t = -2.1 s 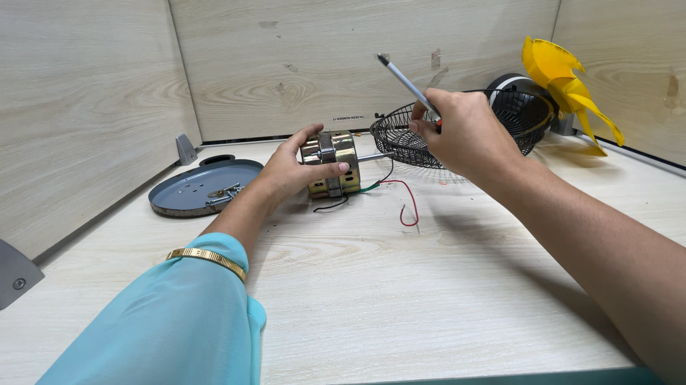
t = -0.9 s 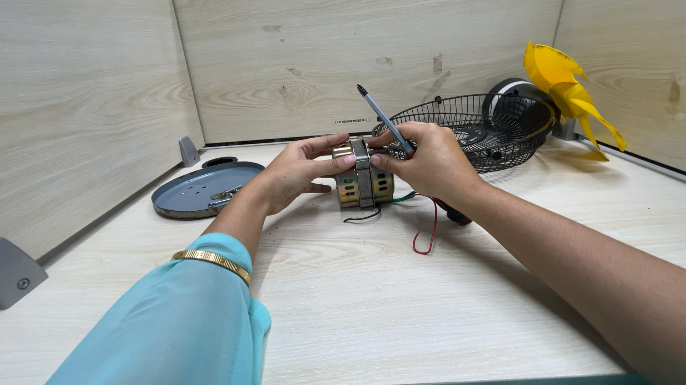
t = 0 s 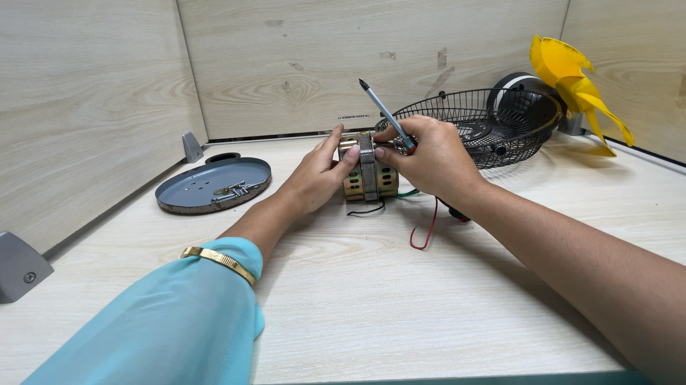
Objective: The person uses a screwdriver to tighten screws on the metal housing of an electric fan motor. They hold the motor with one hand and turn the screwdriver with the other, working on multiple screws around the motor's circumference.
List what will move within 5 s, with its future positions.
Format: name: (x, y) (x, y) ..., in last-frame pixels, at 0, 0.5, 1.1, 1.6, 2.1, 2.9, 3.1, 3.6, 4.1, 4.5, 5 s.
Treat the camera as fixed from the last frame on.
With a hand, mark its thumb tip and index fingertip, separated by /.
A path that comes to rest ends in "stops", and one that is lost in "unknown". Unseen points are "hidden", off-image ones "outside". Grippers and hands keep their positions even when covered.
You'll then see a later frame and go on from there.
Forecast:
metal fan motor with wires: (369, 167) (369, 168) (369, 168) (364, 164) (342, 164) stops
screwdriver with red and black handle: (414, 150) (413, 151) (418, 138) (412, 134) (428, 143) (428, 147) (426, 147) (427, 147) (428, 149) stops
left hand: (358, 148)/(339, 126) (357, 151)/(344, 134) (363, 152)/(346, 137) (388, 180)/(354, 131) (367, 178)/(345, 128) (365, 174)/(346, 124) (366, 173)/(335, 119) (365, 172)/(333, 119) (365, 171)/(333, 120) (365, 172)/(335, 120) (363, 172)/(300, 101)
right hand: (374, 156)/(378, 144) (373, 157)/(379, 145) (378, 136)/(384, 133) (394, 134)/(397, 120) (405, 157)/(400, 150) (400, 157)/(396, 148) (403, 157)/(399, 151) (402, 158)/(397, 149) (401, 160)/(399, 151) (418, 173)/(394, 148) (416, 170)/(400, 140)

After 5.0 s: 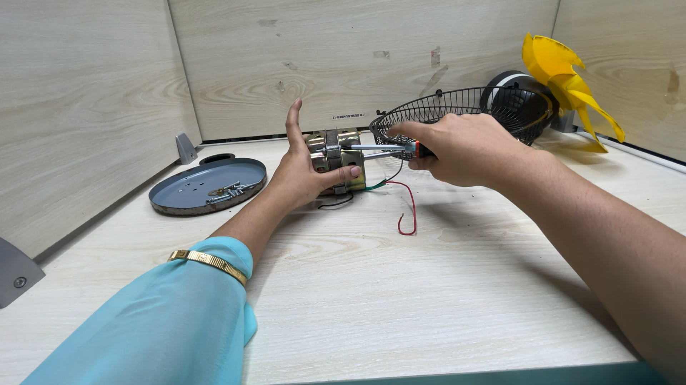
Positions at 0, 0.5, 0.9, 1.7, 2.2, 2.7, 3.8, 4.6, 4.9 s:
left hand: (358, 170)/(294, 99) (359, 169)/(301, 102) (360, 171)/(299, 104) (359, 171)/(300, 114) (358, 171)/(313, 129) stops
right hand: (410, 167)/(394, 138) (401, 158)/(400, 144) (407, 177)/(411, 142) (415, 162)/(427, 137) (415, 160)/(422, 136) (410, 171)/(426, 144) (428, 159)/(430, 151) (427, 163)/(438, 156) (419, 162)/(427, 142)

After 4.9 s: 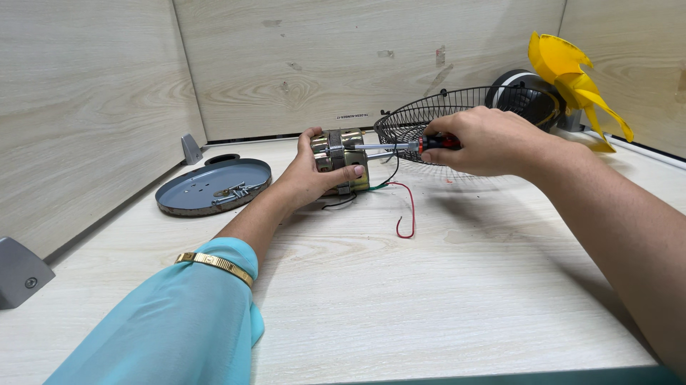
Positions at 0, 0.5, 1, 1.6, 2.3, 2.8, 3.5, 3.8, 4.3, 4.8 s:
right hand: (423, 162)/(432, 142) (419, 171)/(434, 150) (425, 142)/(434, 141) (420, 166)/(437, 141) (427, 162)/(437, 147) (424, 164)/(438, 147) (426, 166)/(438, 148) (421, 164)/(432, 145) (430, 167)/(433, 148) (422, 168)/(433, 142)

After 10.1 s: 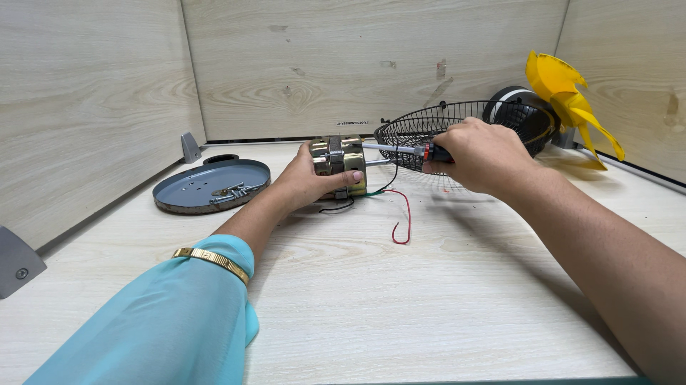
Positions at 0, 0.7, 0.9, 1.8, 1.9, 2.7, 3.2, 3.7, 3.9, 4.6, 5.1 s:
metal fan motor with wires: (339, 167) (349, 167) (350, 168) (369, 171) stops
screwdriver with red and black handle: (427, 152) (466, 130) (494, 121) (406, 132) (409, 134) (408, 138) (409, 139) (410, 140) (411, 140) (410, 139) (435, 101)
left hand: (363, 174)/(319, 144) (374, 178)/(329, 153) (374, 179)/(330, 153) (371, 160)/(357, 154) (362, 151)/(358, 156) (360, 150)/(362, 152) (359, 147)/(354, 161) (365, 147)/(357, 155) (364, 146)/(352, 155) (339, 131)/(350, 147) (383, 181)/(355, 146)
right hand: (421, 175)/(445, 164) (496, 146)/(482, 136) (525, 140)/(512, 133) (380, 155)/(377, 143) (381, 161)/(378, 149) (382, 155)/(381, 146) (382, 158)/(382, 149) (382, 158)/(383, 148) (382, 157)/(382, 148) (382, 157)/(381, 147) (430, 121)/(430, 112)

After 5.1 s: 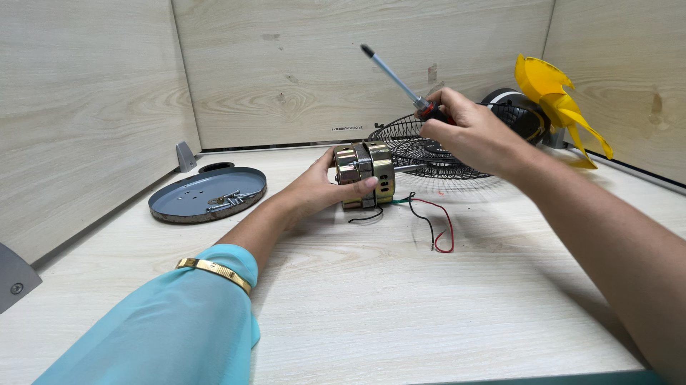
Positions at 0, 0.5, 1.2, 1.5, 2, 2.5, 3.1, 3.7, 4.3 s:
screwdriver with red and black handle: (424, 108) (448, 155) (440, 156) (441, 155) stops
left hand: (377, 187)/(348, 153) (379, 182)/(339, 136) stops
right hand: (420, 128)/(420, 118) (455, 171)/(453, 149) (447, 174)/(448, 154) (444, 172)/(445, 151) (452, 169)/(447, 147) (445, 169)/(448, 153) (443, 173)/(448, 149) (445, 173)/(466, 163) (441, 171)/(449, 148)

